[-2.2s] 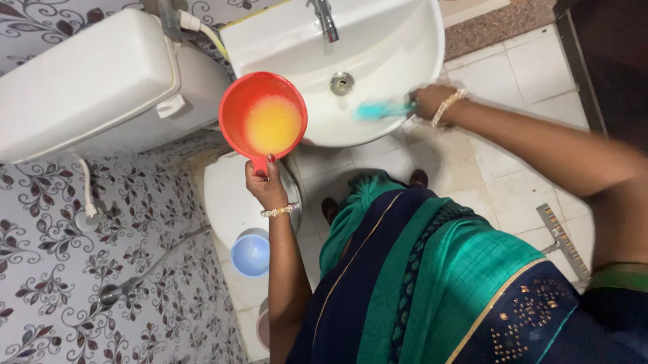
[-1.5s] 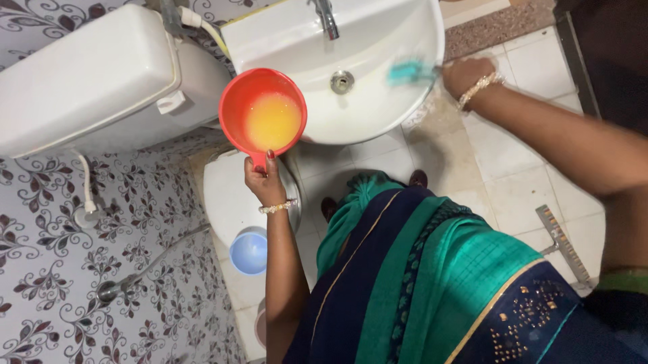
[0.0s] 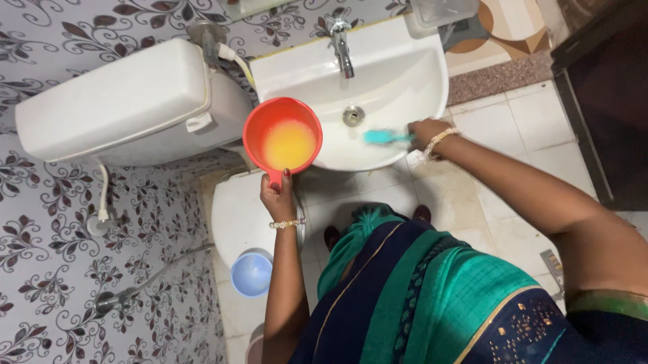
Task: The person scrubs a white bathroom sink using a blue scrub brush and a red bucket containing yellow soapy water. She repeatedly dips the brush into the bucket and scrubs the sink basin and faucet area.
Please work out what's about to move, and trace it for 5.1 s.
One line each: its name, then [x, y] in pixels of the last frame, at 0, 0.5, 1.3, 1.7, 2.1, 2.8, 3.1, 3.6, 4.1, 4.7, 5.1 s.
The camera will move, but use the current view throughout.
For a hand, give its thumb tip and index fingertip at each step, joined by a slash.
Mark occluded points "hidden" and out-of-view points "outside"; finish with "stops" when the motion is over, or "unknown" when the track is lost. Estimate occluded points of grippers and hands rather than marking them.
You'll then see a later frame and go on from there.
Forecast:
red plastic mug: [282, 138] [282, 136] [278, 138] [300, 123] [394, 106] [479, 115] [488, 105] [520, 110] [494, 112] [496, 115] [496, 120]
teal scrub brush: [391, 138] [364, 153] [387, 133] [363, 120] [363, 120] [363, 120] [397, 127] [373, 120] [381, 126] stops
left hand: [285, 169]/[283, 176] [287, 168]/[283, 175] [278, 170]/[275, 184] [294, 166]/[297, 173] [381, 158]/[382, 154] [426, 147]/[424, 140] [417, 138]/[410, 131] [363, 127]/[355, 117] [349, 133]/[347, 129] [362, 130]/[359, 129] [354, 133]/[353, 131]
right hand: [408, 152]/[411, 137] [385, 165]/[384, 152] [404, 144]/[408, 136] [370, 176]/[371, 164] [386, 164]/[391, 152] [501, 142]/[493, 136] [530, 137]/[515, 138] [552, 142]/[539, 142] [539, 137]/[519, 144] [538, 142]/[521, 151] [533, 148]/[517, 151]

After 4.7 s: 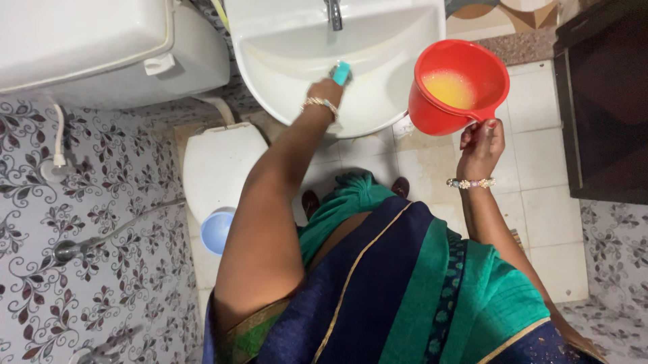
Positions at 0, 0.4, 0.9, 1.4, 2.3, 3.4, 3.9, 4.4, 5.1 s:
red plastic mug: [458, 87] [458, 93] [457, 88] [462, 91] [461, 88] [464, 66] [492, 62] [500, 63] [503, 64]
teal scrub brush: [338, 82] [334, 83] [341, 82] [320, 89] [311, 109] [291, 108] [351, 113] [386, 68] [402, 59]
left hand: [331, 94]/[329, 93] [321, 96]/[321, 94] [321, 101]/[321, 100] [302, 101]/[303, 98] [300, 132]/[303, 120] [294, 121]/[294, 120] [338, 119]/[336, 116] [372, 97]/[368, 97] [382, 103]/[377, 102]
right hand: [494, 120]/[478, 128] [490, 126]/[475, 128] [490, 125]/[474, 129] [490, 125]/[477, 133] [497, 120]/[477, 131] [534, 101]/[499, 109] [553, 104]/[516, 113] [563, 112]/[525, 118] [566, 118]/[526, 122]

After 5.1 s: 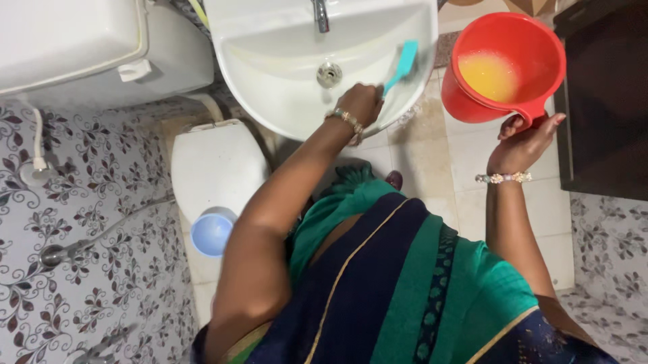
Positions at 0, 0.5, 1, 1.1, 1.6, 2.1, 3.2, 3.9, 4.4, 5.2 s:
red plastic mug: [503, 68] [497, 70] [504, 73] [506, 76] [503, 76] [497, 82] [498, 78] [507, 73] [505, 81] [498, 75]
teal scrub brush: [400, 72] [389, 56] [356, 52] [331, 59] [394, 36] [366, 78] [338, 78] [394, 84] [372, 106] [360, 76]
left hand: [378, 105]/[373, 104] [370, 85]/[369, 77] [335, 72]/[336, 68] [311, 78]/[311, 73] [363, 73]/[356, 69] [348, 98]/[351, 97] [342, 109]/[341, 110] [363, 119]/[368, 101] [338, 140]/[346, 125] [345, 103]/[347, 101]

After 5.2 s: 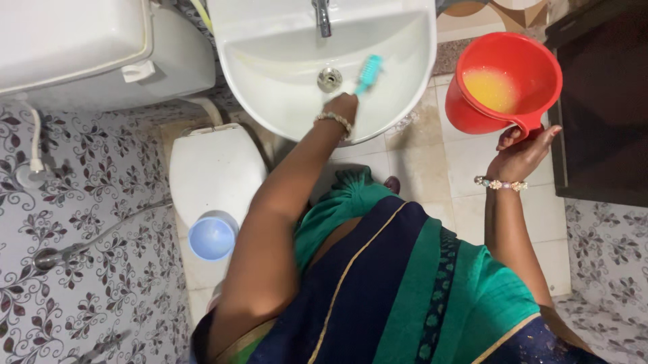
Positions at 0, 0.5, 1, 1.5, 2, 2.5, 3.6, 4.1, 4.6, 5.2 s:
red plastic mug: [504, 83] [493, 81] [496, 79] [490, 75] [492, 74] [485, 76] [450, 80] stops
teal scrub brush: [366, 82] [361, 70] [358, 98] [353, 113] [299, 103] [302, 96] [316, 76] [338, 82] [286, 75] [271, 65]
left hand: [350, 108]/[352, 106] [356, 110]/[358, 102] [351, 122]/[352, 119] [337, 138]/[339, 136] [282, 131]/[285, 127] [285, 124]/[286, 117] [304, 99]/[302, 97] [321, 96]/[321, 95] [285, 96]/[285, 94] [266, 77]/[265, 82]
right hand: [564, 133]/[527, 133] [560, 129]/[517, 134] [561, 127]/[520, 130] [555, 122]/[514, 128] [560, 124]/[522, 126] [547, 120]/[509, 124] [509, 113]/[482, 124] stops

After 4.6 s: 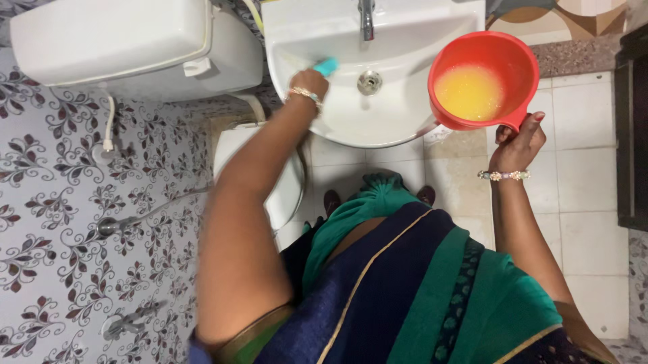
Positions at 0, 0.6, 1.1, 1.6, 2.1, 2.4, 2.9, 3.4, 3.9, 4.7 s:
teal scrub brush: [318, 71] [305, 60] [286, 53] [283, 60] [372, 44] [306, 65] [340, 66] [404, 45] [279, 63] [347, 119]
left hand: [315, 91]/[315, 89] [299, 72]/[298, 76] [269, 60]/[268, 59] [262, 72]/[264, 71] [343, 59]/[345, 56] [289, 72]/[290, 74] [322, 72]/[325, 72] [375, 56]/[379, 51] [263, 74]/[263, 76] [329, 136]/[330, 131]
right hand: [544, 115]/[513, 129] [545, 114]/[514, 129] [546, 112]/[516, 127] [546, 110]/[516, 126] [555, 112]/[522, 125] [551, 115]/[519, 131] [550, 112]/[517, 127] [561, 112]/[527, 126] [553, 109]/[520, 124] [546, 107]/[514, 121]

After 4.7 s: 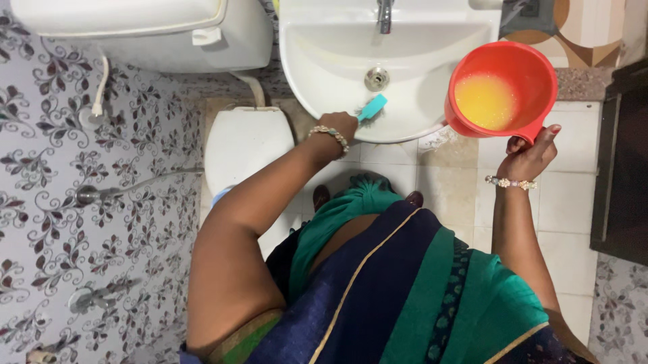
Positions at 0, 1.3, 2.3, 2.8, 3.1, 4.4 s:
red plastic mug: [501, 89] [495, 81] [492, 82] [491, 83] [441, 72] [290, 71]
teal scrub brush: [366, 113] [371, 111] [357, 104] [386, 88] [346, 77] [346, 77]
left hand: [342, 128]/[343, 124] [350, 126]/[349, 128] [345, 114]/[342, 113] [372, 114]/[356, 94] [410, 151]/[417, 131] [278, 119]/[281, 116]
right hand: [563, 126]/[528, 137] [556, 115]/[523, 128] [552, 111]/[521, 127] [550, 113]/[520, 128] [482, 113]/[453, 126] [299, 137]/[297, 121]

